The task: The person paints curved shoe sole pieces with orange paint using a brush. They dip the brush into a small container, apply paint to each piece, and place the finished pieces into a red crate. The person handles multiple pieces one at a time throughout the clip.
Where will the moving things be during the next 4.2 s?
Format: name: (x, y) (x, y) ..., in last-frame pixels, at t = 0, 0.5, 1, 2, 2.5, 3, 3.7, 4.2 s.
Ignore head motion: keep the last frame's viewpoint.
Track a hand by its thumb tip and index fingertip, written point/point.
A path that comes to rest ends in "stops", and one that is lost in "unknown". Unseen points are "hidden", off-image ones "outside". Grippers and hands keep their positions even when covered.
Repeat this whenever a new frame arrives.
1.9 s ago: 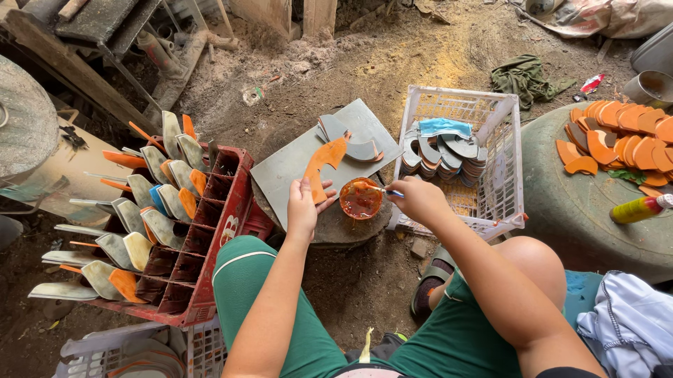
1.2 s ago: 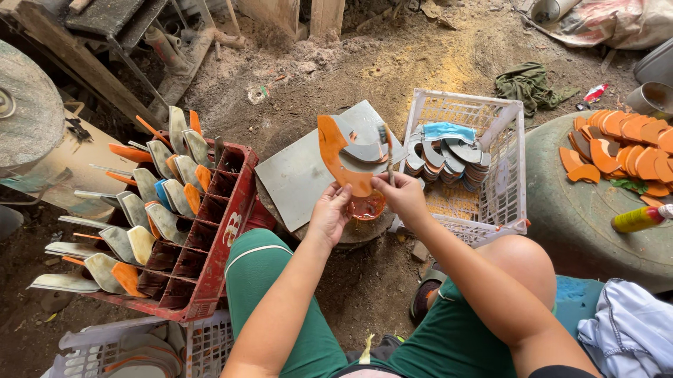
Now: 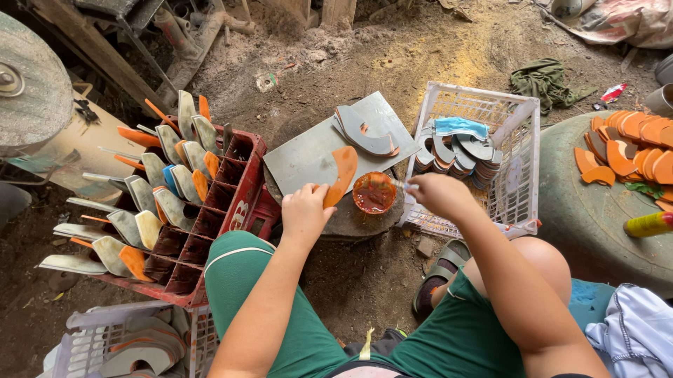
small brush with blue and white handle: (400, 185) (395, 183) (384, 190) (386, 179) (379, 194) (391, 189) (395, 173) (391, 181)
orange curved sole piece: (344, 175) (349, 176) (357, 173) (357, 177) (363, 188) (354, 183) (362, 184) (366, 193)
left hand: (335, 212)/(327, 187) (345, 211)/(335, 190) (349, 206)/(344, 186) (346, 211)/(342, 192) (342, 214)/(347, 194) (334, 212)/(336, 192) (337, 213)/(343, 192) (337, 219)/(348, 199)
right hand: (407, 191)/(409, 184) (413, 193)/(409, 187) (395, 197)/(394, 192) (397, 191)/(398, 190) (399, 196)/(396, 190) (405, 197)/(403, 194) (408, 188)/(408, 187) (405, 194)/(402, 189)

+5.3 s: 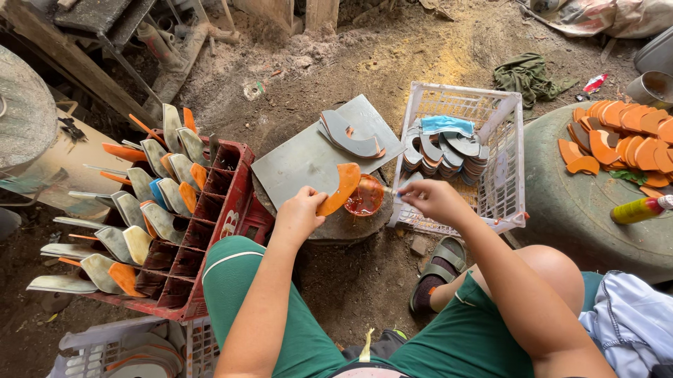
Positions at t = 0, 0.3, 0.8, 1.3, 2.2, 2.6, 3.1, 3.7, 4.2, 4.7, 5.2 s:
small brush with blue and white handle: (387, 189) (376, 195) (374, 175) (373, 192) (382, 176) (381, 170) (360, 187) (379, 184) (361, 191) (373, 183) (378, 177)
orange curved sole piece: (344, 188) (344, 182) (345, 178) (328, 178) (346, 193) (343, 195) (344, 198) (327, 196) (338, 195) stops
left hand: (322, 218)/(326, 198) (322, 214)/(324, 194) (332, 212)/(329, 193) (336, 203)/(324, 187) (334, 199)/(355, 195) (328, 201)/(353, 200) (330, 202)/(350, 201) (316, 201)/(335, 196) (325, 204)/(345, 197) (330, 205)/(350, 199) (326, 206)/(348, 203)
right hand: (403, 200)/(399, 192) (393, 204)/(389, 200) (386, 187)/(387, 184) (385, 195)/(387, 191) (388, 189)/(386, 183) (385, 186)/(385, 179) (377, 194)/(374, 188) (389, 189)/(388, 186) (375, 198)/(373, 189) (380, 192)/(377, 187) (382, 189)/(383, 180)

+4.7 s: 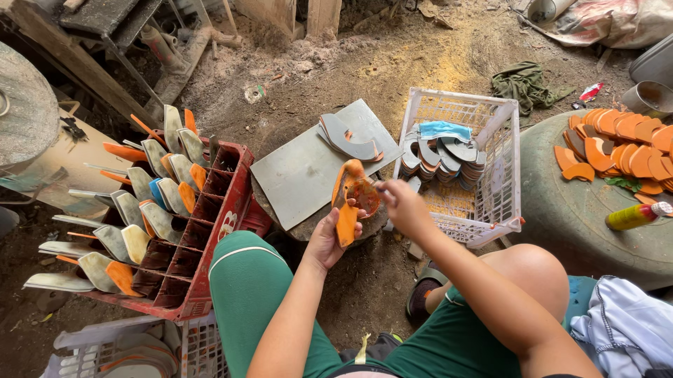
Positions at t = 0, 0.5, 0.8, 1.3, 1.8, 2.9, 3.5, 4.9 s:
small brush with blue and white handle: (375, 186) (380, 180) (379, 188) (391, 178) (373, 183) (388, 172) (382, 185) (350, 188)
orange curved sole piece: (345, 200) (343, 200) (335, 198) (332, 200) (341, 201) (333, 197) (331, 195) (153, 215)
left hand: (332, 207)/(352, 202) (329, 208)/(350, 205) (319, 208)/(342, 202) (316, 206)/(343, 201) (323, 206)/(347, 202) (318, 204)/(341, 200) (313, 206)/(338, 201) (140, 207)/(137, 206)
right hand: (382, 196)/(379, 191) (384, 193)/(385, 183) (386, 199)/(387, 192) (403, 191)/(400, 179) (383, 196)/(378, 188) (400, 188)/(397, 179) (386, 196)/(384, 189) (362, 172)/(368, 155)

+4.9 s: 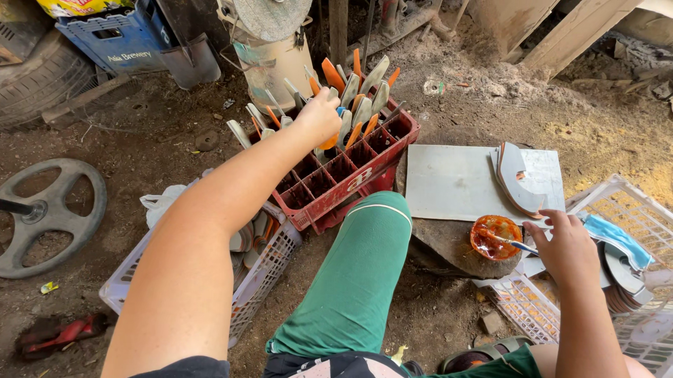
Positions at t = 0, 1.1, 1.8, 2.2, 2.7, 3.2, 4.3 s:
orange curved sole piece: (328, 140) hidden (336, 145) stops
gray curved sole piece: hidden hidden hidden (521, 168) (507, 161) (498, 141) (441, 159)
left hand: (324, 127)/(322, 125) (340, 147)/(342, 147) (337, 162)/(348, 142) (463, 168)/(462, 131) (474, 174)/(469, 167) (468, 170)/(464, 165) (440, 155)/(449, 160)
right hand: (527, 225)/(544, 213) (517, 213)/(526, 208) (525, 215)/(534, 209) (531, 202)/(541, 195) (502, 188)/(512, 184) (506, 160)/(495, 164) (462, 167)/(460, 175)

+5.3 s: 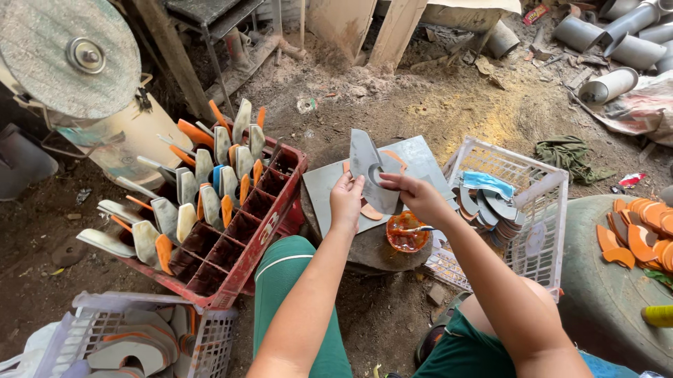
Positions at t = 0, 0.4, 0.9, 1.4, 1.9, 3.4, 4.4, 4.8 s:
small brush with blue and white handle: (416, 229) (416, 229) (416, 229) (416, 229) (436, 230) (433, 227) (440, 222) (461, 227)
gray curved sole piece: (367, 171) (434, 181) (452, 196) (448, 204) (415, 191) (406, 201) stops
left hand: (362, 176)/(362, 168) (410, 203)/(419, 183) (435, 228)/(436, 194) (423, 238)/(426, 207) (391, 224)/(392, 202) (387, 233)/(383, 215) stops
right hand: (398, 192)/(383, 180) (464, 161)/(436, 154) (483, 157)/(462, 178) (471, 156)/(460, 182) (441, 222)/(447, 216) (436, 228)/(444, 225) (448, 228)/(452, 225) (477, 235)/(478, 229)

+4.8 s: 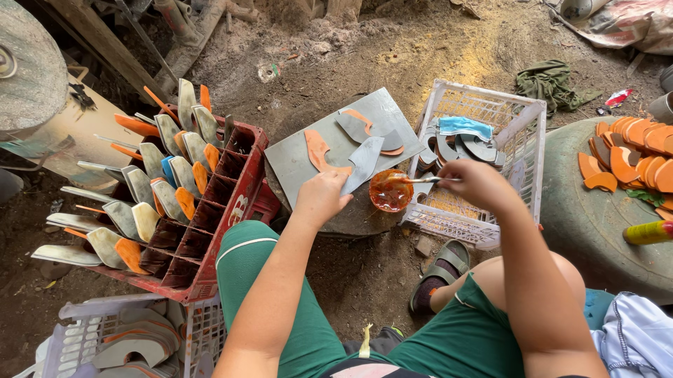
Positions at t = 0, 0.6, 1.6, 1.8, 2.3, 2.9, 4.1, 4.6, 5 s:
small brush with blue and white handle: (419, 181) (403, 196) (415, 190) (414, 182) (422, 186) (412, 171) (412, 173) (424, 159) (398, 168)
gray curved sole piece: (363, 164) (363, 163) (359, 162) (359, 160) (359, 162) (367, 160) (379, 157) (377, 162) (377, 162)
left hand: (351, 198)/(343, 182) (350, 196)/(345, 178) (346, 194)/(340, 179) (346, 193)/(340, 179) (346, 196)/(340, 180) (349, 194)/(349, 175) (349, 189)/(356, 169) (354, 196)/(356, 174) (356, 194)/(360, 173)
right hand: (441, 186)/(443, 180) (416, 202)/(419, 196) (429, 194)/(432, 190) (430, 191)/(429, 181) (443, 192)/(441, 185) (423, 190)/(420, 184) (426, 184)/(420, 179) (437, 182)/(432, 169) (409, 182)/(408, 174)

